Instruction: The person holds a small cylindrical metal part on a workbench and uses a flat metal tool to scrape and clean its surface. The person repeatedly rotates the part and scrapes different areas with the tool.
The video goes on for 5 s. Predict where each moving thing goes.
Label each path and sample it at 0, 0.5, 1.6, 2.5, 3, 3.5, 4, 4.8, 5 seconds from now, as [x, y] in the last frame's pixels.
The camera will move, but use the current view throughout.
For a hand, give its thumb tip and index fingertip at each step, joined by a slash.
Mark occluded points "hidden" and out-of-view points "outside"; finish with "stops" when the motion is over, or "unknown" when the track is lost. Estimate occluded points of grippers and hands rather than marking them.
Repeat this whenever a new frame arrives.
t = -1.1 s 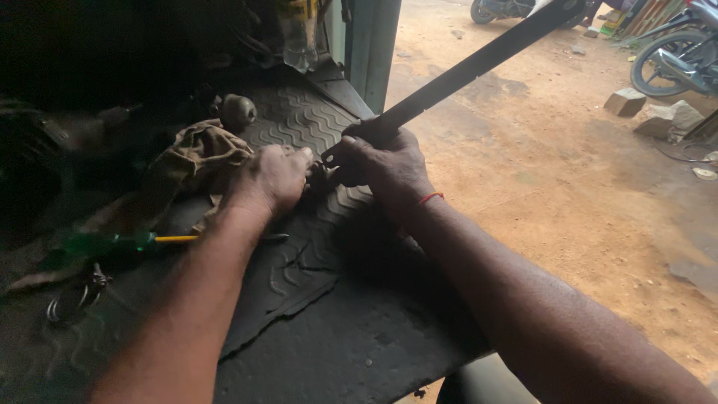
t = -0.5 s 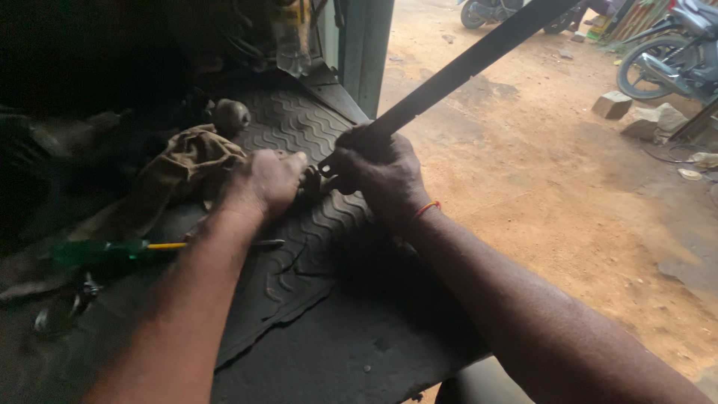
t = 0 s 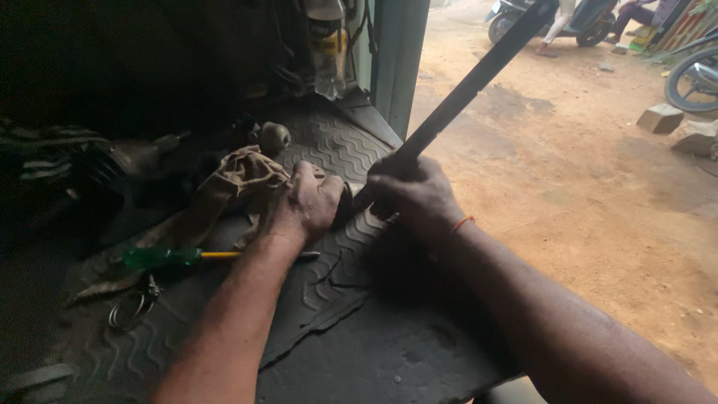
long flat metal bar: [457, 101] [472, 100] [492, 105] [473, 102] [448, 97] [467, 104] [446, 102] [450, 98] [478, 98]
left hand: [334, 176]/[315, 173] [340, 182]/[316, 174] [338, 181]/[315, 175] [341, 184]/[315, 176] [345, 191]/[316, 179] [346, 200]/[326, 183] [340, 197]/[331, 183] [335, 204]/[331, 185] [335, 207]/[328, 186]
right hand: [376, 180]/[375, 175] [384, 167]/[381, 166] [388, 154]/[384, 153] [382, 162]/[378, 163] [380, 161]/[376, 162] [388, 157]/[386, 156] [376, 165]/[376, 162] [372, 165]/[371, 163] [386, 155]/[383, 154]

